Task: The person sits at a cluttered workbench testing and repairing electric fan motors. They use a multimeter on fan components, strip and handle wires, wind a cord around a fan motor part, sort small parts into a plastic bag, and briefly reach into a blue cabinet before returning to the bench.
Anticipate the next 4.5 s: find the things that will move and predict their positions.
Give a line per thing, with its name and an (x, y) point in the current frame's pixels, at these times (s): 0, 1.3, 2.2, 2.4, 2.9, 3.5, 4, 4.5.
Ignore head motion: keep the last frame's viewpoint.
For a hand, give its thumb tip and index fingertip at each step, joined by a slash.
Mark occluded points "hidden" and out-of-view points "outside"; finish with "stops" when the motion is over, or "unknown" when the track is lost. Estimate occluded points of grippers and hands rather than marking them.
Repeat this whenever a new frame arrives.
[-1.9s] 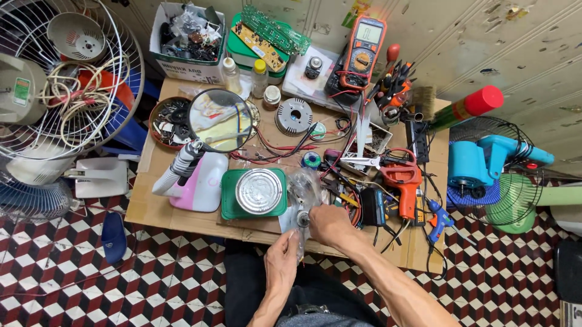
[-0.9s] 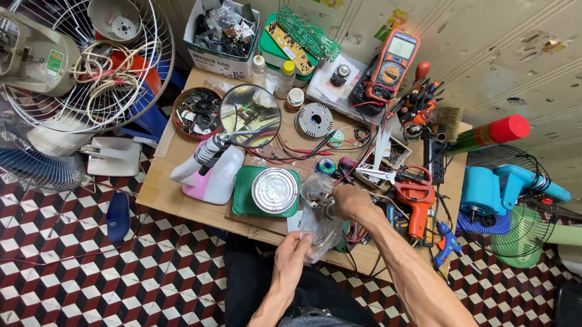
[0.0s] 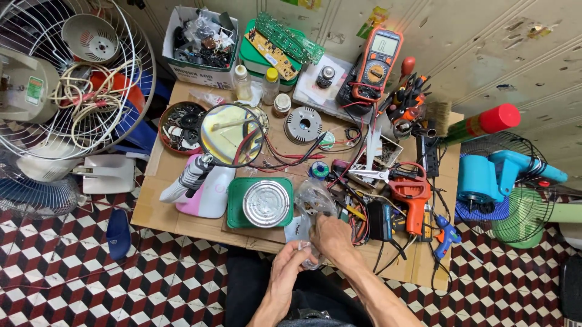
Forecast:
pink and white gooseneck magnifier lamp: (195, 176) (195, 176) (206, 187) (203, 179) (213, 162) (278, 117) (180, 117) (30, 260)
clear plastic bag with motor parts: (315, 211) (315, 239) (107, 276) (74, 239) (96, 171) (161, 169) (105, 176) (105, 176)
crumpled white tissue: hidden hidden (97, 265) (73, 236) (115, 174) (185, 162) hidden hidden
left hand: (307, 251)/(312, 249) (321, 236)/(316, 227) (107, 263)/(113, 261) (84, 235)/(91, 238) (119, 178)/(122, 182) (187, 164)/(186, 164) (111, 155)/(117, 146) (15, 305)/outside
right hand: (316, 229)/(323, 222) (333, 241)/(338, 242) (176, 207)/(194, 193) (152, 187)/(161, 184) (159, 136)/(162, 139) (262, 95)/(260, 94) (100, 97)/(103, 99) outside

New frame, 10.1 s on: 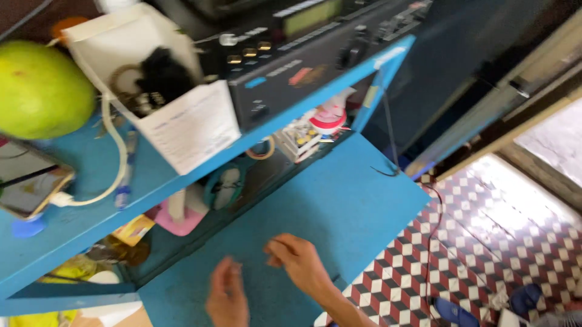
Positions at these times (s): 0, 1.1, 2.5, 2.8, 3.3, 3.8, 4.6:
left hand: (236, 268)/(228, 260) (454, 314)/(449, 314) outside outside outside outside outside
right hand: (273, 245)/(268, 246) outside outside outside outside outside outside

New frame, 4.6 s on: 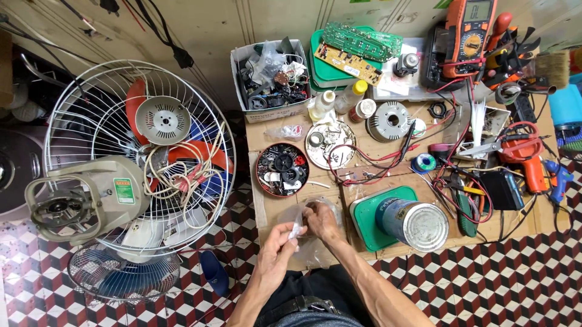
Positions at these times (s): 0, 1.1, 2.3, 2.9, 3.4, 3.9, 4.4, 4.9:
clear plastic bag with motor parts: (311, 231) (322, 227) (315, 226) (313, 226) (311, 224) (310, 224) (310, 218) (315, 217)
crumpled white tissue: (295, 232) (299, 233) (294, 235) (292, 233) (291, 235) (287, 233) (307, 195) (325, 160)
left hand: (294, 241)/(296, 228) (303, 240)/(293, 211) (297, 243)/(287, 213) (293, 240)/(282, 212) (293, 244)/(283, 211) (289, 241)/(284, 213) (297, 179)/(289, 163) (338, 138)/(337, 121)
right hand: (307, 208)/(307, 209) (355, 231)/(356, 221) (336, 226)/(338, 217) (334, 226)/(336, 217) (316, 223)/(315, 221) (329, 232)/(326, 229) (341, 220)/(343, 211) (340, 206)/(341, 194)

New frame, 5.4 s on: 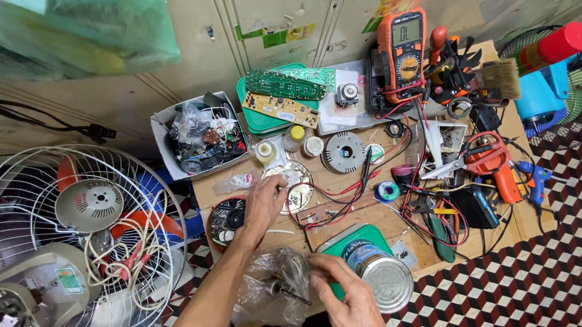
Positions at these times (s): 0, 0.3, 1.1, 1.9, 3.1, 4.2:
clear plastic bag with motor parts: (275, 285) (273, 289) (255, 288) stops
crumpled white tissue: (289, 178) (279, 183) (245, 217) (267, 234) hidden hidden
small roll of tape: (267, 189) (267, 189) (267, 189) (267, 189) (264, 189) (232, 179)
left hand: (285, 190)/(282, 183) (279, 190)/(277, 187) (243, 220)/(239, 216) (262, 234)/(258, 229) (274, 201)/(268, 201) (269, 188)/(265, 187)
right hand: (316, 282)/(313, 263) (317, 279)/(316, 260) (364, 293)/(357, 272) (300, 182)/(291, 166) (302, 183)/(294, 175) (310, 189)/(316, 183)

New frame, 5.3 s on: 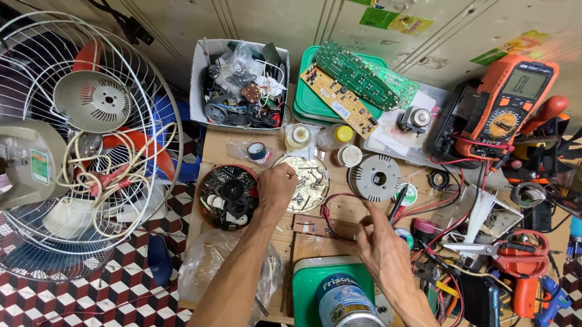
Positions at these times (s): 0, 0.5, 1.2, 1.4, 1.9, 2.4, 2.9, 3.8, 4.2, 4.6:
crumpled white tissue: hidden (286, 205) (284, 189) (284, 198) (286, 219) (234, 180) (216, 206) stops
red and black multimeter test leads: (359, 223) (377, 218) stops
small metal screw: hidden hidden hidden hidden hidden hidden (312, 208) (310, 203) (325, 230) (314, 274)
left hand: (293, 178)/(293, 176) (286, 190)/(290, 188) (280, 195)/(272, 180) (282, 191)/(278, 180) (273, 207)/(268, 205) (231, 194)/(221, 183) (294, 203)/(282, 194) (310, 215)/(308, 214) (321, 238)/(323, 238) (305, 292)/(309, 282)
right hand: (361, 230)/(368, 203) (322, 192)/(321, 188) (297, 173)/(302, 170) (298, 177)/(302, 173) (257, 187)/(255, 192) (320, 212)/(318, 203) (319, 213)/(319, 202) (323, 201)/(315, 206) (339, 225)/(333, 230) (321, 270)/(315, 269)

